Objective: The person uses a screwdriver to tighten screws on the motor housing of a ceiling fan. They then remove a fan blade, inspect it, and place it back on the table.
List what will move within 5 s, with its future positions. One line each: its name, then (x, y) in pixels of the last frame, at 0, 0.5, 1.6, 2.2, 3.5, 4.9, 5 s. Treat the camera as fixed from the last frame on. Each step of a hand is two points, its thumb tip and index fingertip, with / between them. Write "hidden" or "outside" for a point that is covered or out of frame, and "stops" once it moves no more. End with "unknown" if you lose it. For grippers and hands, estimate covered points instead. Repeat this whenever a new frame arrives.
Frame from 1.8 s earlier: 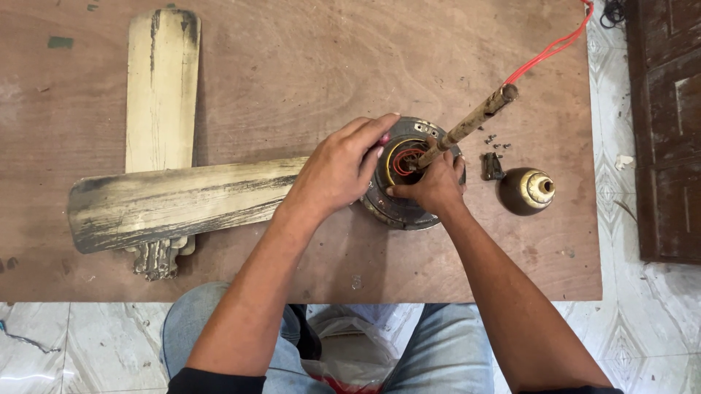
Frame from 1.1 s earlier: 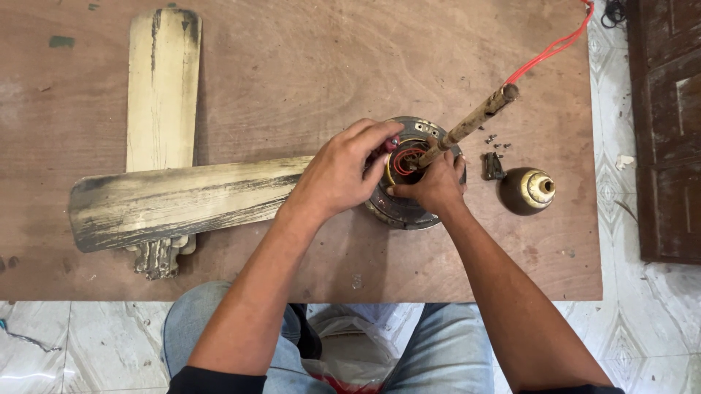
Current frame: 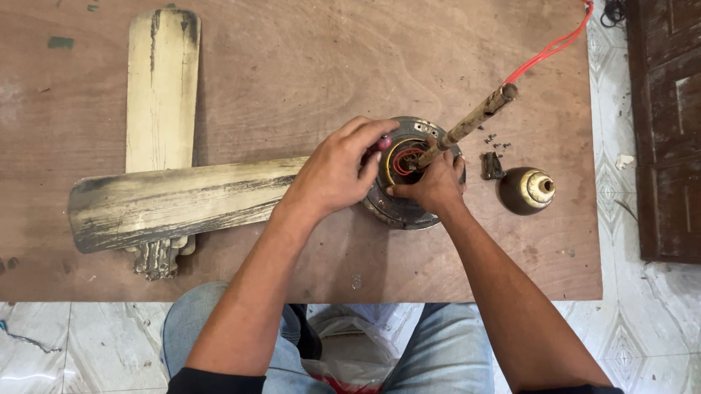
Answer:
red-handled screwdriver: (382, 143) (384, 150) (363, 251) (352, 264) stops
left hand: (380, 155)/(395, 124) (393, 165)/(380, 141) (396, 254)/(401, 247) (381, 199)/(374, 181) (372, 228)/(373, 220) (376, 259)/(382, 251) (377, 256)/(382, 249)
right hand: (389, 197)/(435, 133) (390, 197)/(434, 135) (389, 196)/(434, 134) (393, 197)/(437, 135) (393, 190)/(452, 130) (395, 266)/(391, 252) (394, 259)/(390, 244)

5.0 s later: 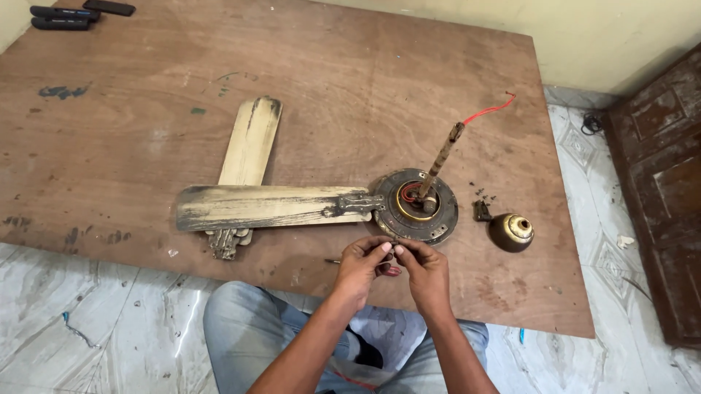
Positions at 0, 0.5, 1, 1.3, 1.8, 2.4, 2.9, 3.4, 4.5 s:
small dark screw: (392, 248) (393, 247) (394, 244) (393, 244) (392, 244) (393, 247) (393, 244) (393, 246) (490, 186)
left hand: (387, 245)/(391, 243) (390, 243)/(392, 241) (389, 242)/(392, 239) (388, 242)/(388, 241) (386, 241)/(389, 245) (385, 241)/(389, 245) (386, 243)/(393, 246) (386, 244)/(389, 249) (394, 286)/(386, 261)
right hand: (399, 250)/(397, 240) (399, 249)/(397, 241) (397, 248)/(397, 239) (396, 249)/(395, 240) (394, 249)/(394, 241) (396, 250)/(395, 243) (397, 248)/(398, 241) (397, 251)/(399, 242) (490, 187)/(494, 183)

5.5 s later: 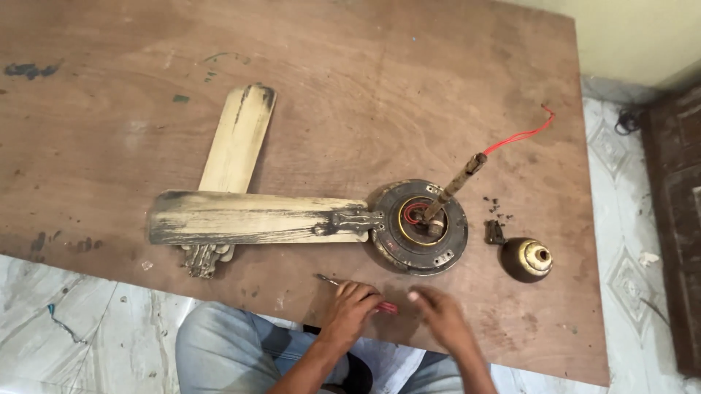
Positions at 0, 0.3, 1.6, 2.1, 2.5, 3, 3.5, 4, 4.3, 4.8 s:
cream fan blade with heavy black streaks: (263, 219) (263, 219) (256, 240) (250, 241) (253, 235) (251, 244) (252, 241) (277, 217) (293, 195) (267, 205)
left hand: (376, 311)/(383, 297) (378, 316)/(377, 292) (303, 261)/(301, 252) (301, 266)/(299, 257) (297, 257)/(316, 242) (320, 265)/(323, 242) (317, 263)/(321, 245) (308, 244)/(326, 233) (276, 233)/(329, 225) (228, 231)/(274, 236)
right hand: (415, 295)/(414, 290) (394, 306)/(387, 299) (411, 268)/(404, 261) (407, 273)/(400, 272) (412, 277)/(413, 270) (419, 281)/(419, 268) (407, 288)/(399, 287) (383, 310)/(378, 295) (354, 323)/(349, 306) (281, 315)/(268, 295)

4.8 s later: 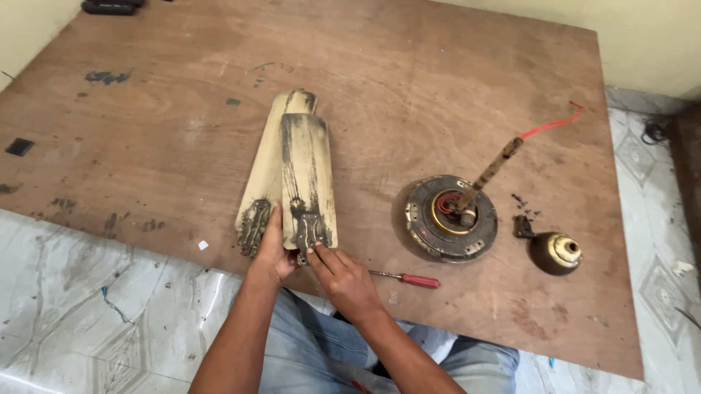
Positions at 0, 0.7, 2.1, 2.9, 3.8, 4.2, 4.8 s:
ceiling fan motor with downrod and red wire: (451, 218) (451, 218) (445, 210) stops
cream fan blade with heavy black streaks: (308, 181) (295, 168) (294, 158) stops
left hand: (274, 201)/(312, 210) (239, 223)/(269, 217) (323, 221)/(297, 202) (416, 246)/(404, 206) (408, 250)/(389, 212) (411, 255)/(395, 214) (417, 257)/(402, 216)
right hand: (321, 270)/(311, 250) (292, 262)/(287, 241) (432, 211)/(482, 195) (449, 236)/(472, 191) (449, 234)/(475, 201) (427, 230)/(466, 205) (454, 235)/(471, 205)

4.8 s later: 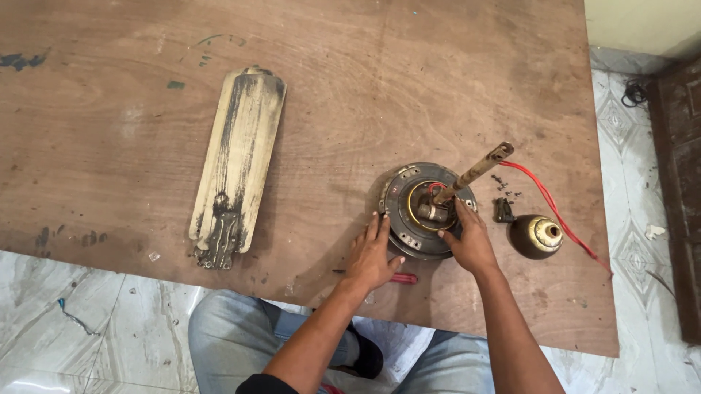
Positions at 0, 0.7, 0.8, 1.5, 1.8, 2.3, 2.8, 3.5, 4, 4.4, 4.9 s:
ceiling fan motor with downrod and red wire: (427, 209) (428, 211) (428, 212) (429, 216) (428, 216) (428, 214) (427, 216) (448, 228) stops
cream fan blade with heavy black streaks: (242, 163) (242, 163) (242, 163) (242, 163) (242, 163) (242, 163) (242, 163) (242, 163) (257, 180) (277, 171) (293, 157)
cream fan blade with dark-smudged tip: (214, 160) (214, 160) (214, 160) (214, 160) (214, 160) (214, 160) (214, 160) (214, 160) (214, 160) (214, 160) (236, 162)
left hand: (401, 262)/(384, 215) (406, 258)/(395, 210) (405, 258)/(395, 210) (410, 253)/(395, 206) (405, 246)/(390, 201) (401, 239)/(375, 202) (399, 242)/(370, 205) (289, 252)/(253, 224) (245, 255)/(242, 240) (288, 240)/(283, 225) (258, 235)/(218, 207)
right hand: (441, 233)/(459, 199) (438, 190)/(483, 169) (444, 171)/(471, 159) (473, 171)/(468, 159) (475, 173)/(470, 159) (476, 180)/(466, 165) (477, 181)/(469, 165) (438, 288)/(430, 271) (424, 308)/(417, 290) (419, 319)/(414, 300) (413, 316)/(409, 295)

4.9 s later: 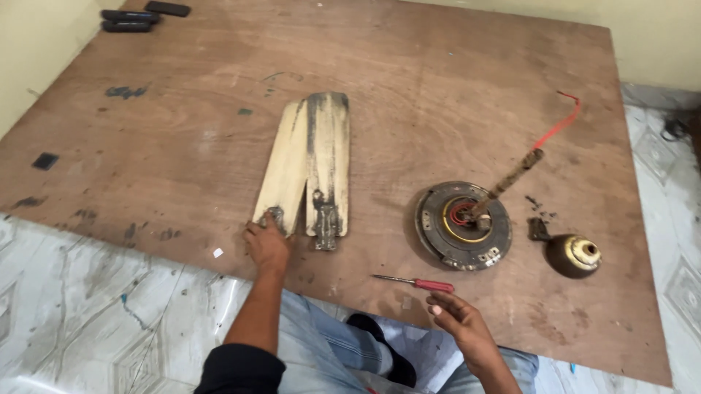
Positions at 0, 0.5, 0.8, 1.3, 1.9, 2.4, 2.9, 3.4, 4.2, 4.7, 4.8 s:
cream fan blade with dark-smudged tip: (285, 166) (270, 161) (219, 175) (357, 161) (329, 218) (311, 216) (311, 218) (315, 218) (316, 218) (313, 207) (319, 224)
left hand: (296, 236)/(264, 209) (259, 230)/(228, 197) (190, 223)/(217, 232) (398, 280)/(409, 257) (366, 242)/(366, 230) (355, 239)/(354, 225) (352, 238)/(352, 226) (353, 239)/(352, 226) (353, 240)/(352, 227) (340, 228)/(348, 211) (333, 233)/(341, 216)
right hand: (435, 309)/(431, 294) (428, 306)/(424, 290) (419, 308)/(415, 290) (416, 288)/(410, 275) (456, 256)/(447, 252) (447, 256)/(440, 248) (446, 253)/(441, 246) (447, 252)/(441, 245) (445, 253)/(440, 245) (439, 261)/(439, 251) (440, 263)/(441, 255)

